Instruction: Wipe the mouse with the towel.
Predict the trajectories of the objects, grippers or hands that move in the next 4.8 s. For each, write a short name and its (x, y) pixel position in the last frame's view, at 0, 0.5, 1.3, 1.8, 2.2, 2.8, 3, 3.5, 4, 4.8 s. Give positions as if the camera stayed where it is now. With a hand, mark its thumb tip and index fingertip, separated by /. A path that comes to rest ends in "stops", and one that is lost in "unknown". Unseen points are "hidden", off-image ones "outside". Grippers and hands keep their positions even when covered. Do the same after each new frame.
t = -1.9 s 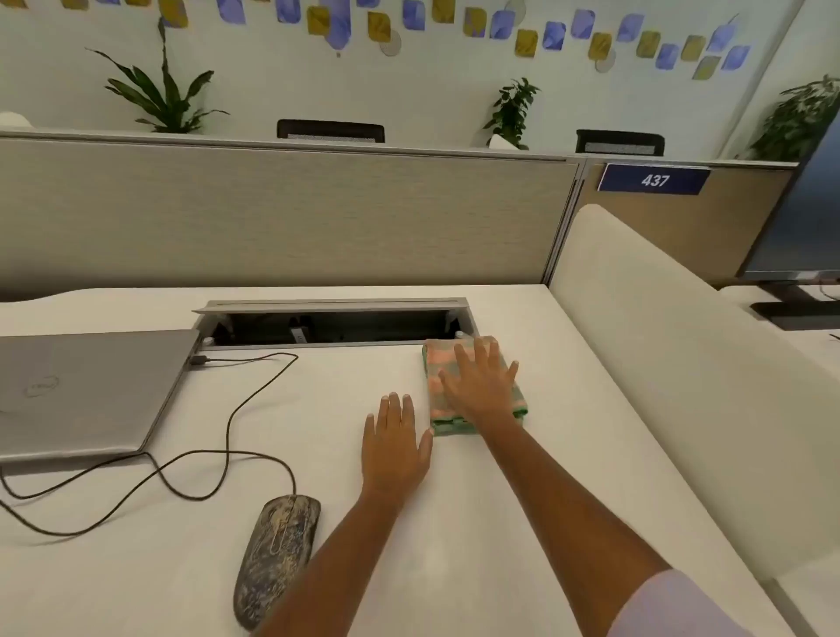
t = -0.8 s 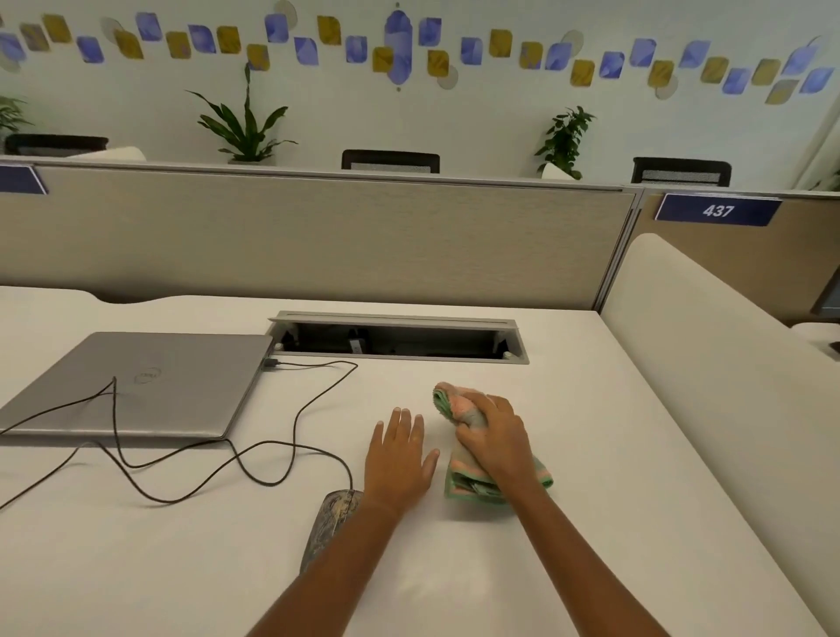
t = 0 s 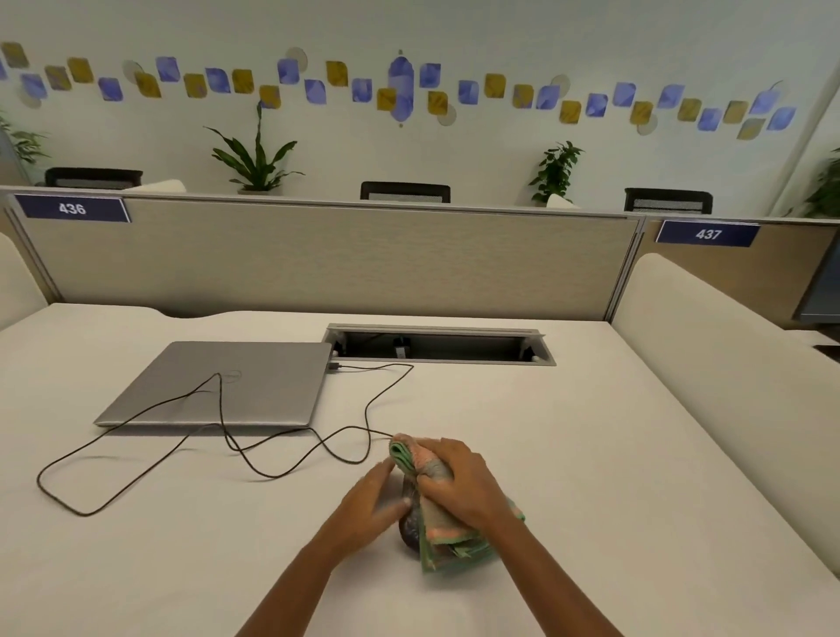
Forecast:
pink and green checked towel: (449, 510) (448, 516) (479, 522) (485, 539) (477, 506) (478, 519) (475, 510) (498, 523) (501, 516) (493, 501)
left hand: (415, 501)/(410, 453) (431, 545)/(417, 476) (431, 545)/(409, 459) (432, 548)/(412, 460) (432, 546)/(410, 458) stops
right hand: (417, 477)/(416, 438) (398, 470)/(418, 436) (436, 473)/(445, 445) (453, 536)/(437, 498) (440, 470)/(444, 441) (449, 487)/(442, 450) (442, 484)/(432, 449) (470, 503)/(451, 480) (423, 470)/(448, 448) (440, 453)/(431, 440)

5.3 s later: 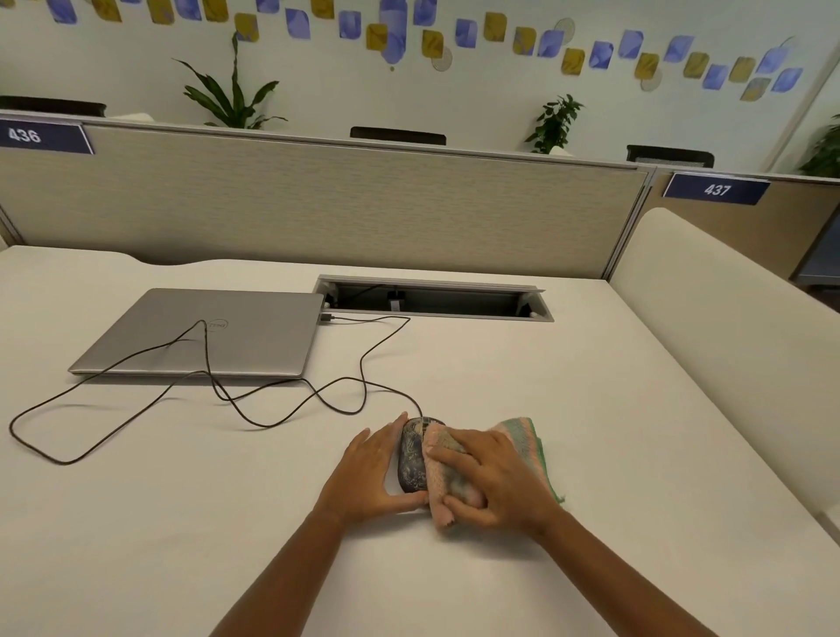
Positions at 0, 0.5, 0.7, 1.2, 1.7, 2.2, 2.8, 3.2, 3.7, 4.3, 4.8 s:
pink and green checked towel: (486, 466) (489, 450) (477, 448) (471, 455) (478, 440) (473, 447) (479, 438) (482, 447) (481, 447) (486, 440) (505, 449)
right hand: (442, 498)/(430, 446) (440, 395)/(439, 386) (425, 441)/(419, 411) (432, 475)/(423, 432) (400, 406)/(409, 398) (425, 457)/(416, 433) (425, 433)/(413, 412) (432, 437)/(421, 406) (422, 457)/(413, 407) (433, 434)/(428, 400) (448, 419)/(455, 404)

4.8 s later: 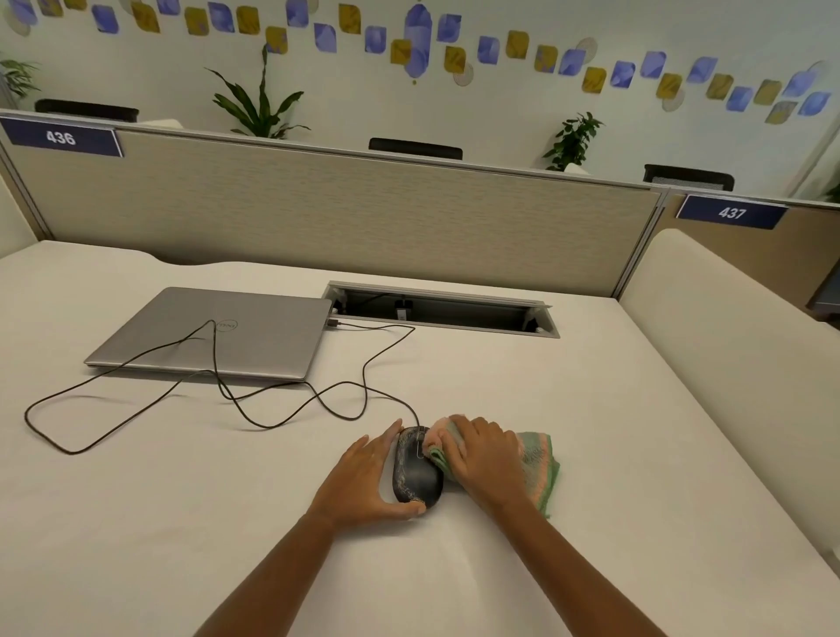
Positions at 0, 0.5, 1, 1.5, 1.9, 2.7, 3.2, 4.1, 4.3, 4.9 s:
pink and green checked towel: (501, 464) (489, 474) (464, 447) (451, 474) (474, 468) (456, 449) (458, 447) (499, 468) (484, 457) (497, 476)
left hand: (425, 504)/(401, 416) (426, 506)/(400, 416) (426, 504)/(400, 416) (424, 510)/(402, 427) (426, 508)/(403, 424) (426, 507)/(385, 404) (423, 503)/(389, 406) (424, 506)/(414, 426) (427, 507)/(421, 432) (424, 507)/(406, 426)
right hand: (445, 430)/(454, 416) (467, 412)/(460, 414) (399, 417)/(411, 402) (425, 484)/(411, 462) (433, 412)/(427, 411) (393, 424)/(393, 422) (399, 422)/(400, 413) (452, 413)/(450, 417) (424, 422)/(424, 418) (441, 443)/(440, 430)

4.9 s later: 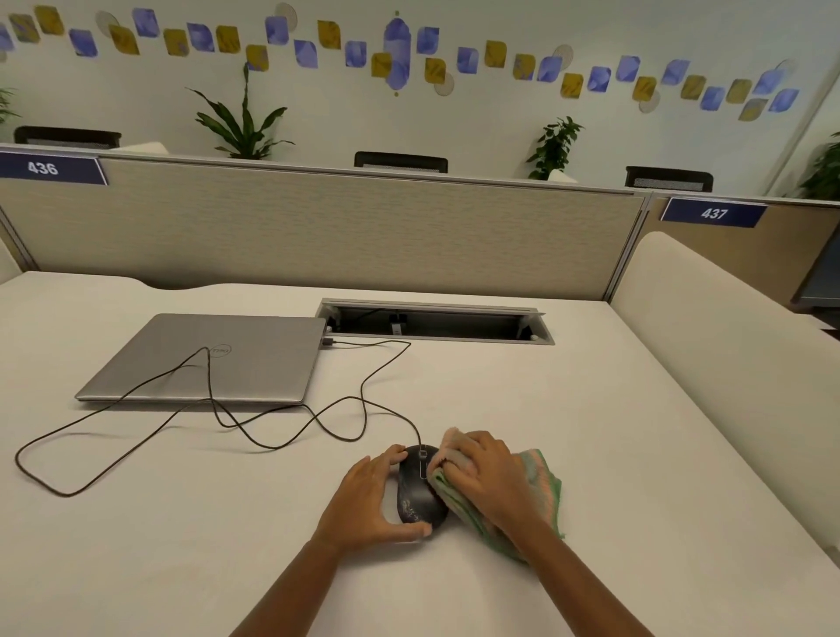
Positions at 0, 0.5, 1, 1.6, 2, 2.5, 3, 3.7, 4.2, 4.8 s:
pink and green checked towel: (501, 491) (467, 474) (475, 476) (509, 487) (481, 467) (482, 472) (483, 480) (479, 498) (493, 448) (486, 500)
right hand: (444, 461)/(442, 447) (414, 483)/(406, 463) (415, 437)/(419, 407) (474, 465)/(459, 437) (423, 455)/(413, 430) (425, 449)/(412, 431) (436, 471)/(422, 436) (435, 516)/(422, 467) (438, 440)/(441, 411) (443, 495)/(444, 468)

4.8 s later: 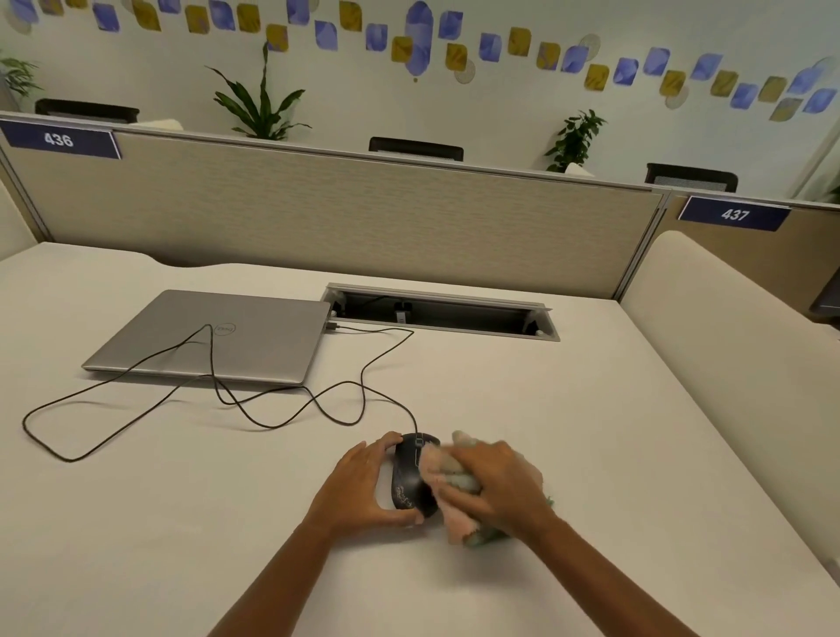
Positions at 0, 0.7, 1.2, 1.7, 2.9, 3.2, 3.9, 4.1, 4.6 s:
pink and green checked towel: (478, 491) (447, 444) (438, 468) (456, 498) (433, 477) (428, 483) (449, 488) (474, 464) (447, 451)
left hand: (427, 517)/(408, 432) (427, 516)/(384, 408) (418, 511)/(382, 415) (420, 517)/(405, 434) (407, 524)/(398, 433) (408, 538)/(406, 434) (415, 517)/(403, 435) stops
right hand: (435, 483)/(438, 456) (393, 428)/(394, 415) (399, 482)/(388, 453) (436, 519)/(416, 505) (381, 499)/(407, 423) (392, 515)/(404, 438) (443, 505)/(429, 455) (464, 467)/(463, 423) (443, 473)/(429, 427)

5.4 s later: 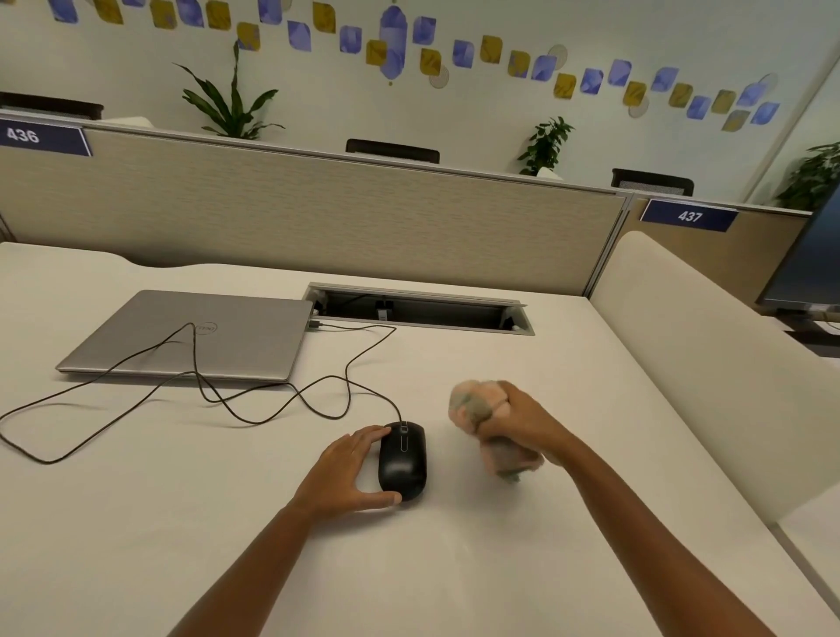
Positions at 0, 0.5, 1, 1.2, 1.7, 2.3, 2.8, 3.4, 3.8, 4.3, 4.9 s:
pink and green checked towel: (491, 426) (432, 442) (428, 443) (432, 436) (437, 430) (471, 434) (416, 454) (423, 455) (465, 427) (420, 476) (429, 499)
right hand: (475, 432)/(467, 404) (431, 405)/(422, 388) (398, 446)/(398, 404) (398, 423)/(405, 388) (409, 406)/(426, 377) (472, 402)/(469, 398) (375, 415)/(402, 386) (388, 416)/(400, 399) (448, 379)/(452, 376) (385, 438)/(406, 402) (401, 496)/(394, 447)

